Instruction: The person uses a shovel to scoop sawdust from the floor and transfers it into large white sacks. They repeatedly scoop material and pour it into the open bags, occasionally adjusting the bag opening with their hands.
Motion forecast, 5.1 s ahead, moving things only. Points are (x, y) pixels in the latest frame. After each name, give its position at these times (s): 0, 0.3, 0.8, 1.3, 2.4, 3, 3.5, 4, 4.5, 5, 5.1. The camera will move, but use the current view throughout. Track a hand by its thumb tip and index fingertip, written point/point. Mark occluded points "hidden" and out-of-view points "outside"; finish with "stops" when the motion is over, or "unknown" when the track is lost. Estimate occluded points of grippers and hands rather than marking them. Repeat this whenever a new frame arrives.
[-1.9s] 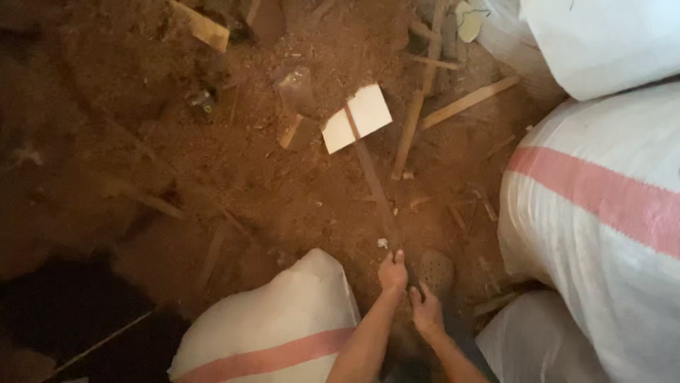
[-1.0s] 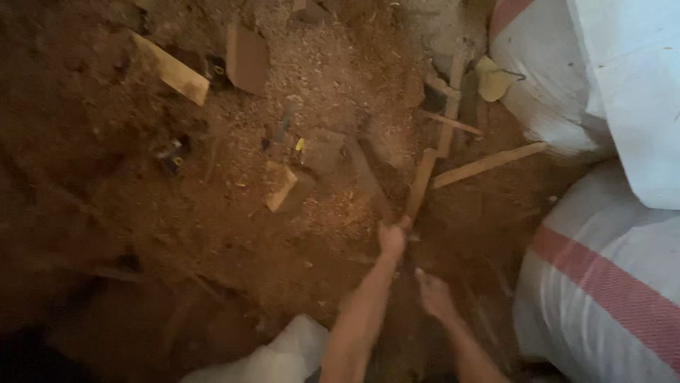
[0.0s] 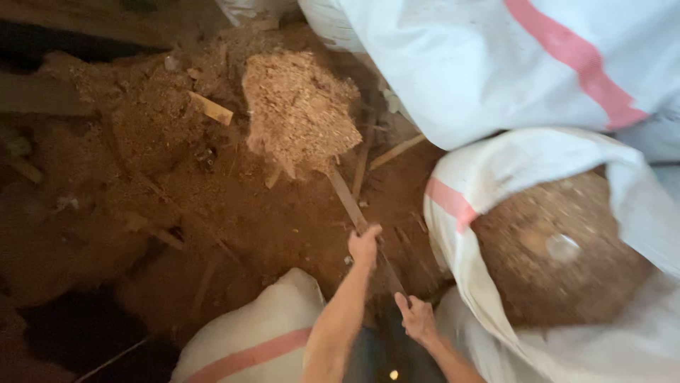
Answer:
shovel with white blade and wooden handle: (336, 181) (373, 228) outside outside outside outside outside outside (381, 328) (333, 251) (330, 246)
open white sack with red stripe, partly filled with sawdust: (531, 356) (531, 356) (531, 356) (531, 356) (557, 365) (571, 363) (584, 350) (432, 313) stops
left hand: (380, 226)/(371, 224) (413, 270)/(397, 266) outside outside outside outside outside outside (408, 344)/(410, 343) (376, 325)/(366, 314) (374, 321)/(365, 311)
right hand: (398, 293)/(408, 314) (437, 359)/(453, 343) outside outside outside outside outside outside outside (366, 358)/(368, 343) (366, 353)/(369, 337)

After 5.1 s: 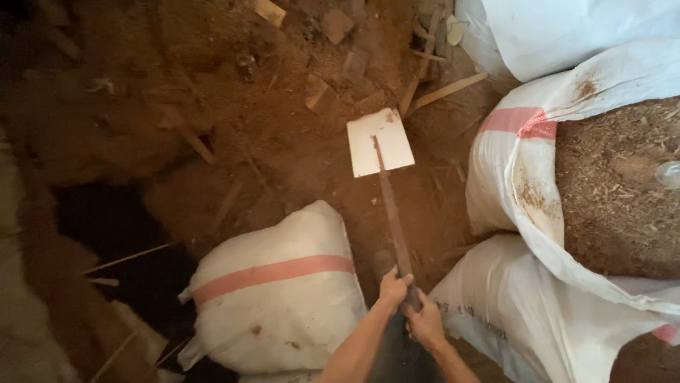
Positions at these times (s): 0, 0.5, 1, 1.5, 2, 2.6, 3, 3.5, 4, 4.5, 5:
shovel with white blade and wooden handle: (386, 185) (386, 153) (380, 141) (382, 195) (375, 209) (372, 207) (372, 173) (370, 168) (361, 163) (367, 161) (415, 149)
left hand: (411, 276)/(398, 265) (409, 231)/(397, 224) (384, 218)/(382, 214) (401, 285)/(390, 286) (404, 288)/(395, 286) (403, 273)/(389, 265) (397, 244)/(383, 233) (398, 231)/(389, 214) (375, 208)/(363, 208) (382, 214)/(371, 213) (436, 219)/(424, 216)
right hand: (403, 302)/(406, 289) (407, 256)/(406, 245) (381, 242)/(385, 235) (391, 289)/(400, 280) (399, 320)/(408, 311) (399, 301)/(405, 302) (400, 269)/(407, 275) (387, 255)/(395, 261) (372, 264)/(380, 258) (377, 274)/(386, 269) (428, 299)/(441, 285)

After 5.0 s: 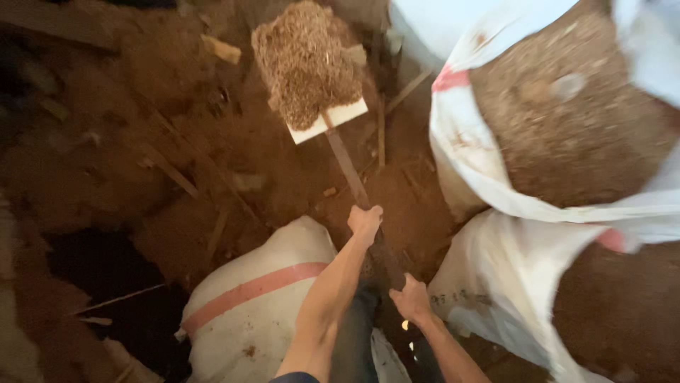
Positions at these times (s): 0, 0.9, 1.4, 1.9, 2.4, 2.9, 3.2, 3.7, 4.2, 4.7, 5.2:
shovel with white blade and wooden handle: (338, 147) (554, 247) outside outside outside outside outside outside outside (408, 275) (374, 220)
open white sack with red stripe, partly filled with sawdust: (590, 303) (590, 303) (590, 303) (550, 286) (592, 281) (590, 275) (580, 263) (581, 282) (512, 301) stops
left hand: (378, 208)/(369, 209) (587, 309)/(542, 290) outside (592, 379)/(585, 336) outside/(608, 325) outside/(624, 333) outside/(620, 343) outside/(630, 343) outside (441, 306)/(421, 296) (413, 297)/(391, 281)
right hand: (393, 293)/(407, 276) outside outside outside outside outside outside outside outside outside (405, 330)/(411, 314)

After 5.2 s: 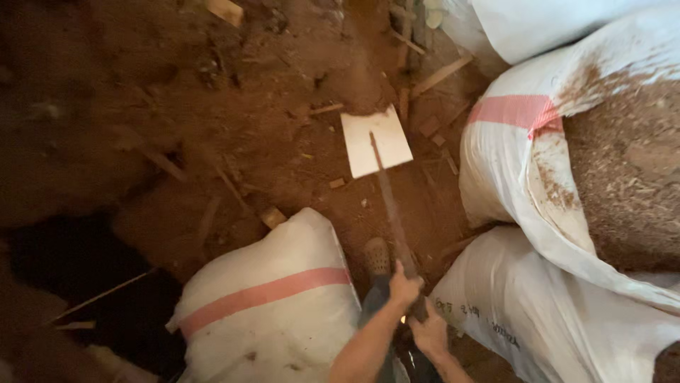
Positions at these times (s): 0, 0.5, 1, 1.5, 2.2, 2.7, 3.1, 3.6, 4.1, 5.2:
shovel with white blade and wooden handle: (386, 186) (378, 200) (360, 166) (352, 147) (356, 141) (390, 162) (474, 219) (600, 314) outside outside
open white sack with red stripe, partly filled with sawdust: (563, 319) (563, 319) (563, 319) (563, 319) (563, 319) (563, 319) (563, 319) (563, 319) (563, 319) outside
left hand: (420, 280)/(394, 258) (414, 287)/(398, 282) (389, 238)/(377, 237) (382, 217)/(372, 213) (381, 192)/(373, 190) (434, 236)/(425, 233) (508, 247)/(486, 242) (612, 331)/(571, 319) outside/(646, 328) outside
right hand: (410, 317)/(418, 299) (410, 317)/(419, 300) (382, 265)/(392, 257) (379, 241)/(384, 235) (377, 227)/(384, 223) (431, 282)/(439, 274) (532, 364)/(534, 342) outside outside outside

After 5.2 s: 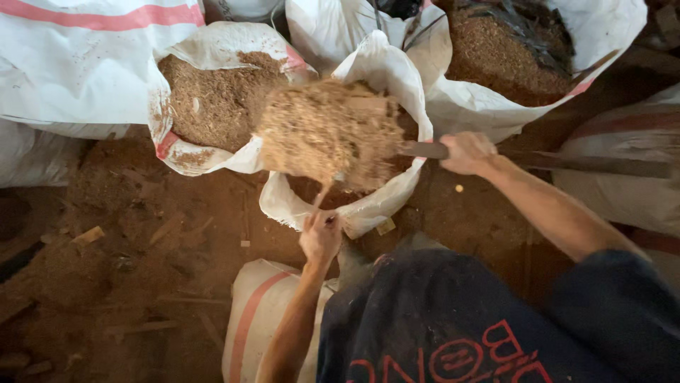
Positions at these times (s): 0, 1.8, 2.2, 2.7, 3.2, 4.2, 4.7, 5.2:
shovel with white blade and wooden handle: (420, 149) (406, 13) (279, 154) (310, 176) (305, 173) (292, 176) (285, 174) (279, 172)
open white sack with red stripe, partly filled with sawdust: (351, 149) (329, 133) stops
thin dark stick: hidden hidden hidden hidden hidden (309, 121) (307, 105) hidden
left hand: (337, 216)/(333, 213) (324, 161)/(319, 154) (304, 138)/(305, 142) (335, 174)/(327, 175) (324, 169)/(320, 169) (316, 172)/(314, 172) (308, 170)/(307, 170) (303, 168)/(299, 169)
right hand: (444, 164)/(442, 150) (466, 13)/outside (326, 151)/(322, 144) (351, 100)/(355, 90) (337, 115)/(335, 104) (328, 111)/(329, 103) (305, 113)/(302, 89) (308, 124)/(314, 126)

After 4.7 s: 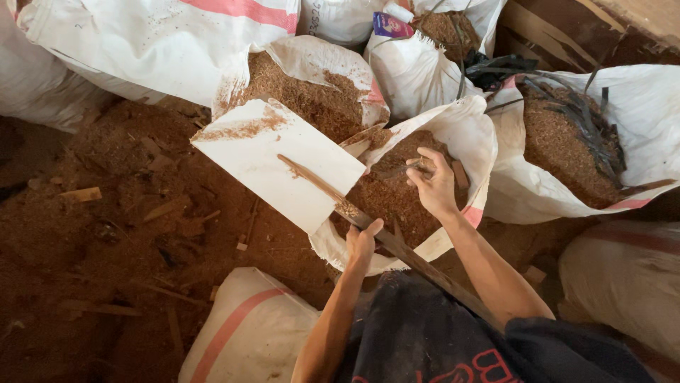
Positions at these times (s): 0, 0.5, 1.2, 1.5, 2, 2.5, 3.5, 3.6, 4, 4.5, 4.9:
shovel with white blade and wooden handle: (353, 214) (348, 210) (312, 209) (281, 239) (234, 303) (250, 294) (275, 298) (265, 292) (257, 283) (249, 283) (246, 279)
left hand: (379, 221)/(374, 220) (375, 217)/(366, 216) (320, 206)/(321, 207) (293, 238)/(292, 241) (294, 303)/(296, 304) (296, 324)/(285, 326) (320, 326)/(318, 325) (309, 321)/(308, 321) (297, 317)/(294, 324) (287, 310)/(283, 315) (279, 309)/(279, 311)
right hand: (410, 171)/(418, 150) (395, 180)/(398, 184) (432, 266)/(435, 245) (453, 271)/(449, 250) (317, 339)/(322, 337) (314, 361)/(323, 343) (341, 354)/(349, 342) (324, 346)/(331, 337) (296, 342)/(304, 335) (295, 337)/(298, 324) (298, 333)/(304, 328)

